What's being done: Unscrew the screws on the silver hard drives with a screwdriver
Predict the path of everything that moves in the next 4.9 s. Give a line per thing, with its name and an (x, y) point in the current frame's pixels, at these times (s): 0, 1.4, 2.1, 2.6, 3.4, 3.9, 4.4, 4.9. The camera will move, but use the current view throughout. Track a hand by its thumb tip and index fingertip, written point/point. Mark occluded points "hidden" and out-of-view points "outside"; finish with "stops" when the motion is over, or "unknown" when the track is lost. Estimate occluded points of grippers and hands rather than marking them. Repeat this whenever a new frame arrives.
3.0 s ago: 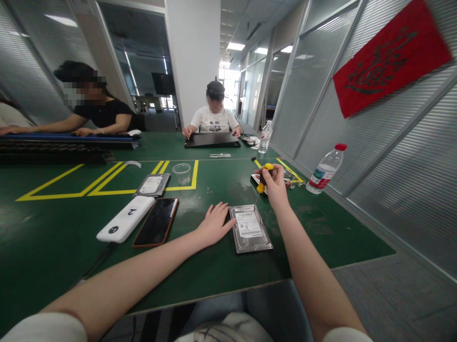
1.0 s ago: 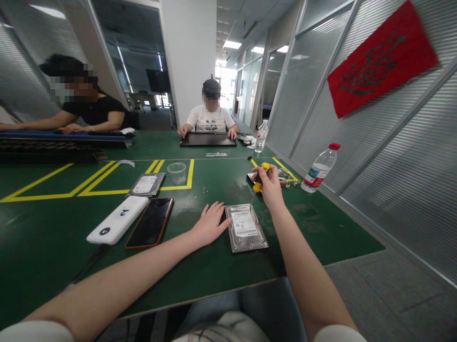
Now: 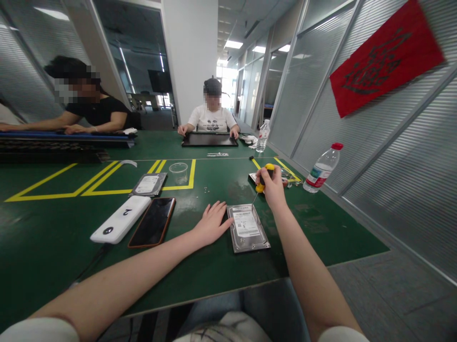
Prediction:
silver hard drive: (247, 227) (239, 214) (236, 212) stops
left hand: (232, 219)/(229, 207) (238, 240)/(247, 221) (236, 235)/(244, 217) stops
right hand: (263, 168)/(265, 169) (283, 164)/(268, 168) (277, 164)/(262, 172) (256, 171)/(255, 172) (265, 165)/(252, 170) stops

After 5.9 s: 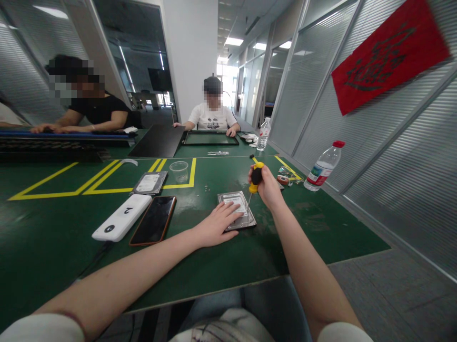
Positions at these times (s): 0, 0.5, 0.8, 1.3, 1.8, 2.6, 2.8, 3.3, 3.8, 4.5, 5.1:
yellow and black screwdriver: (255, 182) (255, 183) (256, 182) (255, 183) (262, 177) (238, 187) (238, 187) (236, 188) stops
left hand: (236, 234)/(244, 215) (237, 233)/(244, 214) (236, 234)/(244, 215) (238, 232)/(244, 213) (232, 220)/(223, 195) (233, 227)/(227, 197) (233, 228)/(227, 197) (234, 229)/(230, 198) (228, 214)/(230, 200) (223, 216)/(229, 199) (227, 214)/(229, 199)
right hand: (263, 165)/(254, 168) (263, 166)/(254, 170) (260, 167)/(254, 168) (257, 169)/(258, 168) (275, 164)/(271, 168) (245, 173)/(243, 175) (244, 174)/(243, 175) (241, 175)/(236, 175) (236, 177)/(233, 178) (236, 177)/(238, 176) (235, 177)/(238, 175)

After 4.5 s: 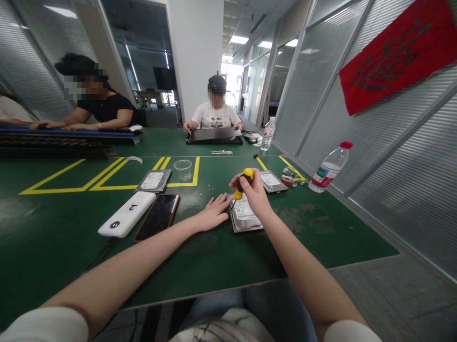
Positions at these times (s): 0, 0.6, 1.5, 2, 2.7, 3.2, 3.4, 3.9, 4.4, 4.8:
left hand: (227, 215)/(233, 198) (231, 214)/(233, 199) (236, 215)/(234, 197) (237, 221)/(236, 199) stops
right hand: (242, 177)/(244, 175) (241, 177)/(244, 175) (256, 170)/(244, 174) (251, 172)/(247, 174) (253, 172)/(243, 175) (249, 173)/(237, 176) (240, 176)/(240, 175) (237, 178)/(240, 176) (240, 177)/(243, 176) (241, 176)/(242, 176)

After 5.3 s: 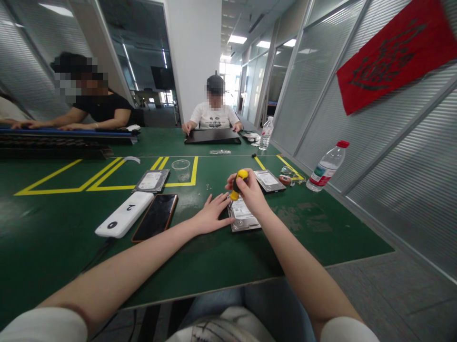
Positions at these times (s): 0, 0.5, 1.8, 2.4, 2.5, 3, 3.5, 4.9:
right hand: (237, 177)/(239, 176) (253, 169)/(249, 172) (245, 174)/(238, 178) (245, 173)/(231, 180) (244, 174)/(231, 182) (242, 174)/(233, 182) stops

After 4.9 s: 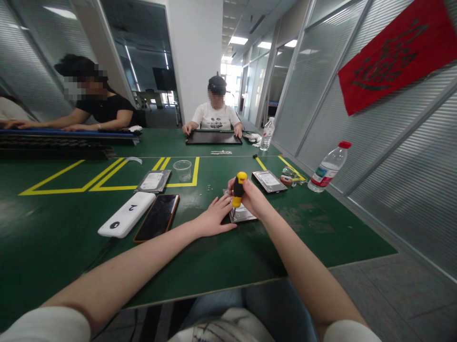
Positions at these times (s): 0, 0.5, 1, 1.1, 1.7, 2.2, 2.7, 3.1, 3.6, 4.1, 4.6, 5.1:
yellow and black screwdriver: (238, 194) (237, 194) (266, 183) (277, 182) (270, 190) (270, 190) (266, 190) (267, 191) (269, 191) stops
right hand: (243, 178)/(234, 184) (246, 174)/(232, 184) (281, 161)/(261, 169) (290, 162)/(271, 168) (286, 172)/(268, 175) (284, 172)/(266, 176) (269, 175)/(267, 177) (266, 177)/(268, 177) (271, 175)/(268, 176) (276, 174)/(272, 174) (279, 172)/(272, 174) (283, 171)/(271, 173)

